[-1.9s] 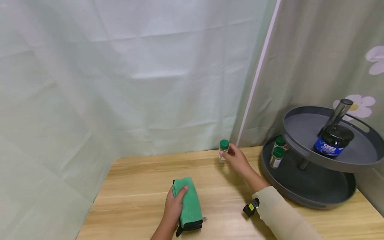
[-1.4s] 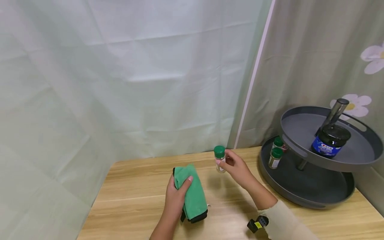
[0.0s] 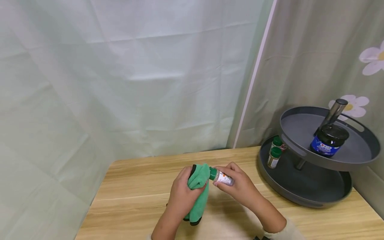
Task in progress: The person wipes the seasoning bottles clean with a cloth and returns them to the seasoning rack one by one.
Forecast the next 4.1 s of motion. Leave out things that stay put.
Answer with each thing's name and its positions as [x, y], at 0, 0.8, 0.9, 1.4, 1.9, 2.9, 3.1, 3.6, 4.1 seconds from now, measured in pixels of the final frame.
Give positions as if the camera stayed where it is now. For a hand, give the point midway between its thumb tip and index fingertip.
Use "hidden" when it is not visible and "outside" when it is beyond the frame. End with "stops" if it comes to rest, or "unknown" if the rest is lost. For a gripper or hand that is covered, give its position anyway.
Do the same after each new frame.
green cloth with black trim: [199, 193] [196, 192] [196, 193] [198, 195] [198, 191] [205, 195] [206, 196] [213, 200] [214, 202]
green-capped seasoning bottle: [221, 177] [219, 178] [220, 177] [221, 176] [220, 180] [220, 179] [221, 178] [229, 174] [228, 174]
left hand: [198, 176] [195, 173] [195, 174] [197, 176] [197, 174] [201, 175] [204, 176] [212, 186] [213, 185]
right hand: [208, 177] [206, 179] [207, 178] [208, 176] [207, 180] [209, 174] [211, 172] [220, 165] [222, 165]

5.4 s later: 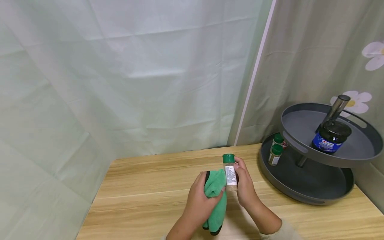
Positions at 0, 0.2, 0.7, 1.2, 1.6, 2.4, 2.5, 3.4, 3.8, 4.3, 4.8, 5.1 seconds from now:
green cloth with black trim: [217, 201] [214, 199] [209, 193] [218, 201] [217, 200] [214, 198] [217, 200] [209, 193] [215, 198] [218, 201] [209, 193] [212, 196]
green-capped seasoning bottle: [230, 172] [226, 174] [221, 180] [231, 172] [229, 173] [227, 176] [230, 174] [221, 180] [228, 176] [231, 172] [222, 179] [225, 176]
left hand: [215, 181] [211, 178] [204, 173] [216, 182] [213, 180] [211, 178] [214, 180] [203, 173] [212, 179] [216, 184] [204, 174] [207, 176]
right hand: [225, 162] [221, 163] [211, 170] [226, 161] [222, 163] [221, 164] [225, 162] [211, 171] [218, 165] [227, 162] [211, 171] [214, 168]

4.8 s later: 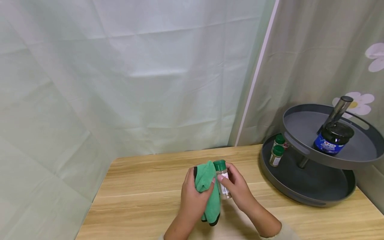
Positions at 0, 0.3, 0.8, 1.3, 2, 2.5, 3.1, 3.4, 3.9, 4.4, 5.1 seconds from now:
green cloth with black trim: [210, 193] [213, 196] [217, 200] [217, 201] [219, 204] [216, 201] [214, 201] [215, 203] [216, 202] [213, 198] [216, 202]
green-capped seasoning bottle: [223, 179] [226, 176] [233, 167] [234, 163] [235, 163] [232, 166] [234, 164] [235, 164] [231, 166] [232, 166] [234, 164]
left hand: [205, 174] [208, 176] [211, 178] [209, 177] [213, 180] [208, 177] [208, 177] [210, 179] [208, 177] [203, 173] [209, 178]
right hand: [211, 171] [215, 168] [226, 159] [228, 157] [230, 159] [227, 161] [229, 160] [230, 159] [226, 162] [225, 163] [228, 161]

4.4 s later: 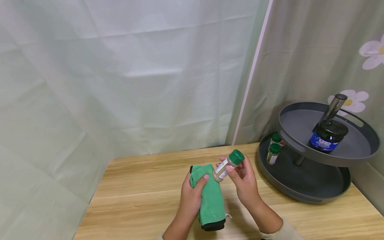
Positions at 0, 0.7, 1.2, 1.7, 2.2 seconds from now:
green cloth with black trim: [210, 197] [212, 202] [211, 198] [202, 190] [180, 188]
green-capped seasoning bottle: [229, 165] [230, 163] [226, 167] [231, 165] [249, 164]
left hand: [200, 173] [206, 177] [202, 174] [193, 169] [173, 167]
right hand: [222, 162] [225, 160] [220, 164] [224, 162] [241, 161]

